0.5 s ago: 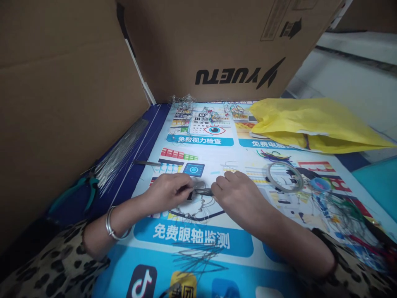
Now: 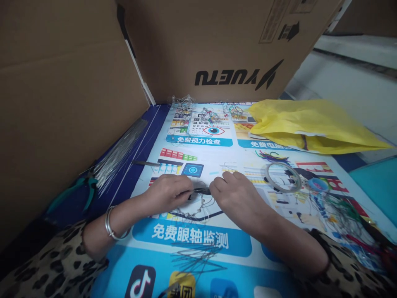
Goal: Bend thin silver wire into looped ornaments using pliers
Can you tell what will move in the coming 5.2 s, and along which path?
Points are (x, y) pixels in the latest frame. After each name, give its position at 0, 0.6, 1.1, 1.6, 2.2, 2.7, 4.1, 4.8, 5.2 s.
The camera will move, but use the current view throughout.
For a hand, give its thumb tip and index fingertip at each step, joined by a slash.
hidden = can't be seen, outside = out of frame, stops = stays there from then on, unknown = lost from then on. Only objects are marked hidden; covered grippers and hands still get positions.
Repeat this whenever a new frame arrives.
needle-nose pliers: (207, 191) (205, 191) (215, 201) (214, 200) (210, 201) (216, 194) stops
looped silver wire ornament: (196, 198) (198, 200) (200, 199) (200, 199) (198, 199) (197, 194) (204, 197) stops
left hand: (189, 189)/(190, 196) (192, 191)/(194, 195) (195, 190)/(190, 196) (197, 192)/(191, 197) (192, 187)/(189, 192) (188, 178)/(186, 186) (200, 192)/(198, 200) (197, 195)/(199, 202) (197, 196)/(197, 202)
right hand: (219, 189)/(218, 193) (216, 189)/(214, 193) (224, 203)/(227, 206) (221, 200)/(225, 203) (218, 203)/(221, 205) (221, 196)/(225, 198) (221, 195)/(227, 198) (220, 196)/(225, 201) (223, 195)/(226, 202)

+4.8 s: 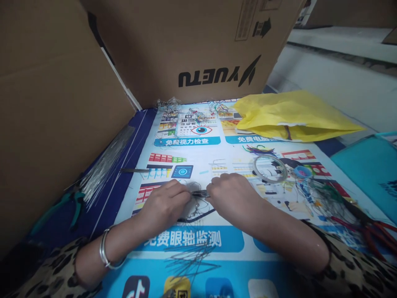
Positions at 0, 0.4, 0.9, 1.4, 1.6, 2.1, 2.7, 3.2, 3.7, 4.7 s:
needle-nose pliers: (205, 194) (204, 193) (205, 193) (208, 193) (210, 193) (212, 188) (203, 193) stops
left hand: (186, 197)/(190, 203) (187, 197)/(188, 203) (189, 200)/(187, 207) (188, 198)/(188, 206) (186, 198)/(190, 206) (186, 196)/(183, 203) (184, 191)/(182, 197) (184, 191)/(184, 197) (188, 197)/(187, 203) (184, 198)/(181, 204)
right hand: (210, 194)/(216, 199) (213, 193)/(217, 200) (211, 195)/(217, 198) (213, 196)/(220, 196) (215, 195)/(222, 195) (216, 191)/(221, 192) (205, 199)/(212, 196) (210, 200)/(213, 200) stops

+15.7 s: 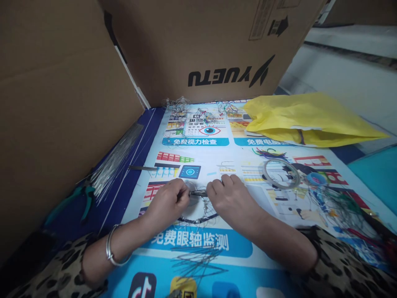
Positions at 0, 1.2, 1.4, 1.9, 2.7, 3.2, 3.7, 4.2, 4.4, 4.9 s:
needle-nose pliers: (204, 193) (204, 193) (204, 193) (204, 193) (205, 193) (208, 191) (210, 190) (224, 168) (217, 177) (208, 192)
right hand: (217, 191)/(216, 193) (218, 193)/(215, 193) (218, 191)/(215, 194) (219, 191)/(216, 194) (219, 192)/(217, 195) (220, 192)/(218, 194) (216, 192)/(217, 189) (222, 175)/(218, 175) (216, 183)/(214, 184) (210, 197)/(215, 191)

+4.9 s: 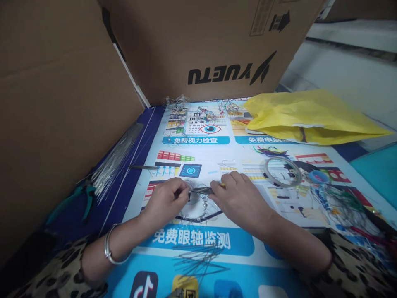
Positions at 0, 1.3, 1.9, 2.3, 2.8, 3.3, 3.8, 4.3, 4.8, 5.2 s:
needle-nose pliers: (208, 190) (205, 195) (203, 196) (202, 195) (211, 193) (207, 194) (221, 193) (222, 193) (219, 192) (222, 190)
right hand: (211, 196)/(216, 189) (213, 198)/(212, 189) (217, 202)/(212, 190) (218, 202)/(213, 194) (222, 198)/(221, 195) (213, 199)/(216, 195) (226, 198)/(232, 197) (226, 197)/(231, 196) (224, 195)/(228, 193) (225, 193)/(231, 192)

